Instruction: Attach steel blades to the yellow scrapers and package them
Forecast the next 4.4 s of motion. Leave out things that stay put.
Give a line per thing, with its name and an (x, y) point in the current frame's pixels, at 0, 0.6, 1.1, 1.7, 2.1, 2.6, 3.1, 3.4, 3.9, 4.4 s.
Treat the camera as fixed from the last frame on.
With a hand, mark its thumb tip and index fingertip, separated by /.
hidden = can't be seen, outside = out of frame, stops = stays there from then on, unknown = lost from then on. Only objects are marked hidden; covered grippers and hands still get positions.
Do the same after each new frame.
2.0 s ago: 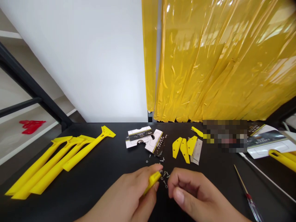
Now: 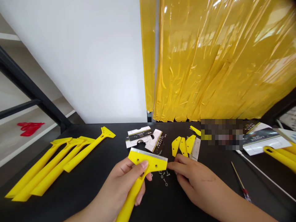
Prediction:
yellow scraper with steel blade: (139, 181) (147, 191) (148, 188) (146, 185) (145, 189) (135, 183) (134, 183) (134, 182) (136, 180) (136, 180)
red-handled screwdriver: (243, 188) (243, 188) (243, 188) (243, 188) (243, 188) (243, 188) (206, 162) (193, 152) (190, 159) (189, 161)
left hand: (149, 158)/(149, 175) (155, 166)/(156, 187) (154, 166)/(158, 183) (153, 164)/(156, 179) (157, 168)/(151, 191) (146, 160)/(143, 185) (147, 160)/(142, 182) (148, 159)/(143, 179) stops
right hand: (179, 173)/(166, 171) (171, 175)/(172, 177) (173, 168)/(173, 173) (175, 168)/(172, 175) (172, 171)/(172, 178) unknown

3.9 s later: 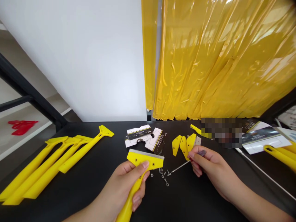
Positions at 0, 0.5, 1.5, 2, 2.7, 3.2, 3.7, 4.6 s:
yellow scraper with steel blade: (136, 182) (137, 182) (149, 192) (149, 193) (150, 185) (146, 178) (144, 174) (144, 175)
red-handled screwdriver: (192, 159) (192, 161) (194, 163) (195, 166) (197, 183) (185, 188) (183, 180) (184, 180)
small steel screw: (169, 173) (169, 174) (165, 178) (166, 179) (165, 176) (160, 173) (157, 168) (157, 169)
left hand: (149, 158)/(144, 180) (150, 158)/(145, 179) (161, 172)/(154, 193) (160, 172)/(155, 195) (161, 172)/(153, 191) (158, 169)/(148, 191) (158, 166)/(149, 183) (157, 167)/(148, 186)
right hand: (189, 151)/(192, 161) (188, 152)/(190, 162) (195, 155)/(196, 168) (196, 158)/(198, 171) (198, 187)/(199, 192) (186, 188)/(194, 202) (183, 181)/(190, 191) (184, 182)/(187, 187)

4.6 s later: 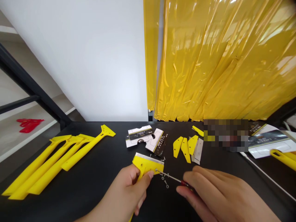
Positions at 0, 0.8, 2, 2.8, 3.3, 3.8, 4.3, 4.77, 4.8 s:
yellow scraper with steel blade: (143, 176) (142, 175) (142, 174) (142, 174) (141, 174) (132, 183) (132, 177) (132, 181) (132, 181)
red-handled screwdriver: (183, 183) (182, 179) (182, 180) (182, 179) (180, 180) (188, 170) (188, 168) stops
left hand: (157, 168)/(147, 187) (155, 166)/(146, 184) (153, 166)/(144, 183) (154, 165)/(143, 184) (154, 165)/(144, 183) (147, 155)/(143, 172) (142, 150)/(146, 153) (144, 153)/(150, 159) (144, 153)/(150, 159)
right hand: (184, 185)/(187, 190) (185, 182)/(186, 185) (184, 183)/(188, 187) (183, 182)/(187, 188) (181, 181)/(189, 194) (186, 175)/(188, 176) (180, 176)/(165, 171) (168, 196)/(153, 188) (168, 195)/(154, 191)

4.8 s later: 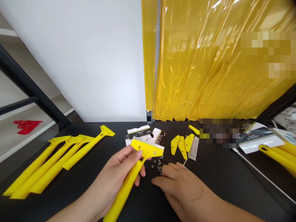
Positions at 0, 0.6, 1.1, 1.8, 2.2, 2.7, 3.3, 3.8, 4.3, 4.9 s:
yellow scraper with steel blade: (133, 175) (152, 200) (161, 196) (153, 195) (133, 176) (133, 175) (133, 175) (132, 175) (132, 175) (137, 179)
red-handled screwdriver: (185, 162) hidden hidden hidden (189, 150) (182, 156) (183, 157) (184, 159) (185, 159) (190, 166)
left hand: (143, 149)/(149, 155) (161, 185)/(165, 194) (169, 191)/(167, 197) (163, 179)/(162, 176) (141, 149)/(143, 154) (141, 150)/(143, 156) (142, 149)/(143, 154) (140, 150)/(141, 154) (140, 149)/(141, 153) (149, 156)/(147, 163)
right hand: (167, 189)/(153, 185) (173, 180)/(169, 182) (174, 176)/(170, 181) (176, 169)/(166, 171) (190, 149)/(180, 147) (182, 148)/(182, 157) (182, 148)/(181, 157) (183, 149)/(184, 159) (184, 149)/(185, 159) (192, 161)/(192, 168)

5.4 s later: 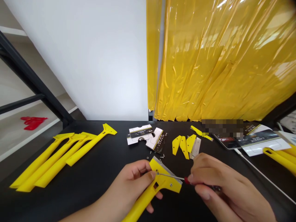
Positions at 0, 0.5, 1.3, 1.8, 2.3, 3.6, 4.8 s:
yellow scraper with steel blade: (150, 192) (151, 195) (145, 184) (143, 182) (144, 182) (142, 178) (133, 171)
red-handled screwdriver: (186, 180) (186, 178) (179, 168) (177, 169) (178, 172) (178, 169) (175, 172)
small steel screw: (157, 173) (158, 172) (153, 162) (151, 158) (152, 160) (150, 155) hidden
left hand: (161, 171)/(160, 178) (161, 172)/(160, 179) (158, 161)/(155, 171) (156, 160)/(153, 168) (156, 160)/(152, 169) (151, 158)/(151, 166) (143, 154)/(144, 150)
right hand: (196, 183)/(189, 186) (194, 179)/(188, 183) (184, 172)/(183, 177) (181, 174)/(182, 178) (181, 176)/(185, 183) (182, 175)/(185, 182) (172, 173)/(170, 188)

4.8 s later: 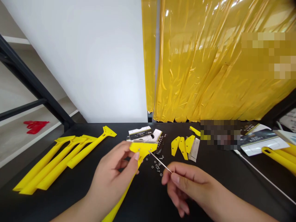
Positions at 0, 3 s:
yellow scraper with steel blade: (132, 173) (189, 148)
red-handled screwdriver: (172, 173) (247, 138)
printed cardboard sleeve: (156, 137) (155, 160)
left hand: (141, 155)/(142, 152) (156, 174)/(164, 147)
right hand: (169, 174)/(167, 189) (214, 145)/(207, 138)

